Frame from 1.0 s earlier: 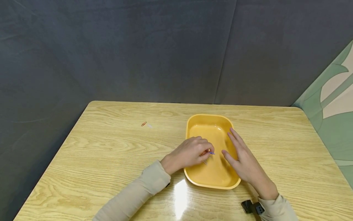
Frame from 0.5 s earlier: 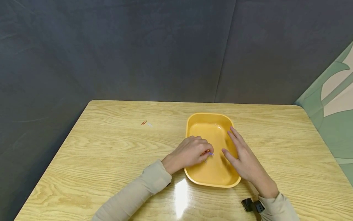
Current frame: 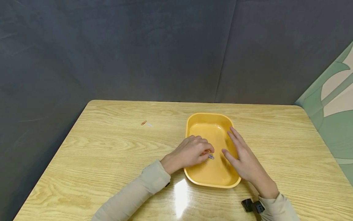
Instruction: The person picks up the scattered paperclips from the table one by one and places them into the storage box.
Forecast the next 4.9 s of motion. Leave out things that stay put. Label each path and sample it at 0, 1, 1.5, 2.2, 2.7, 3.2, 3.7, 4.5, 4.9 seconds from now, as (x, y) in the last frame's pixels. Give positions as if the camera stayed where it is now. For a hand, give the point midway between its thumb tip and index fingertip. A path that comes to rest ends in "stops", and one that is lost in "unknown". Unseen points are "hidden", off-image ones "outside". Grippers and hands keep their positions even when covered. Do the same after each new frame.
left hand: (215, 154) (195, 134) (180, 129) (166, 127) (162, 126) (158, 126) (154, 127) stops

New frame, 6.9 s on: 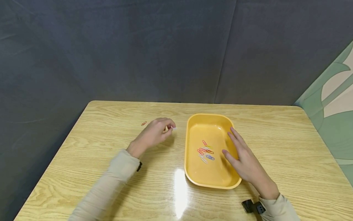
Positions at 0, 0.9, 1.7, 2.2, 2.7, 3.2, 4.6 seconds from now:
white paperclip: (174, 128) (190, 132) (201, 138) (205, 144) (205, 147) stops
left hand: (177, 128) (194, 132) (204, 140) (207, 144) (208, 146) (209, 147) (194, 136)

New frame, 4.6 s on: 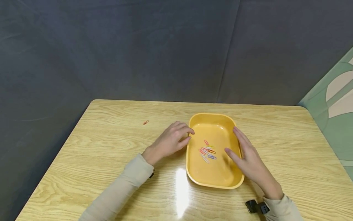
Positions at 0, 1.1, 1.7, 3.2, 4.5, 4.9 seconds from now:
left hand: (196, 136) (166, 128) (159, 125) (153, 129) stops

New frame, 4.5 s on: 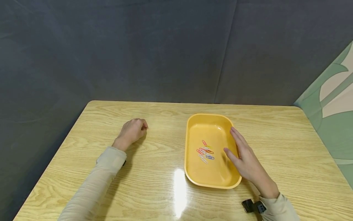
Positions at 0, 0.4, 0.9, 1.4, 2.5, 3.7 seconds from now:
red paperclip: hidden hidden (153, 128) (161, 129) (182, 133) (202, 144)
left hand: (150, 129) (150, 130) (157, 130) (165, 130) (185, 134) (206, 145)

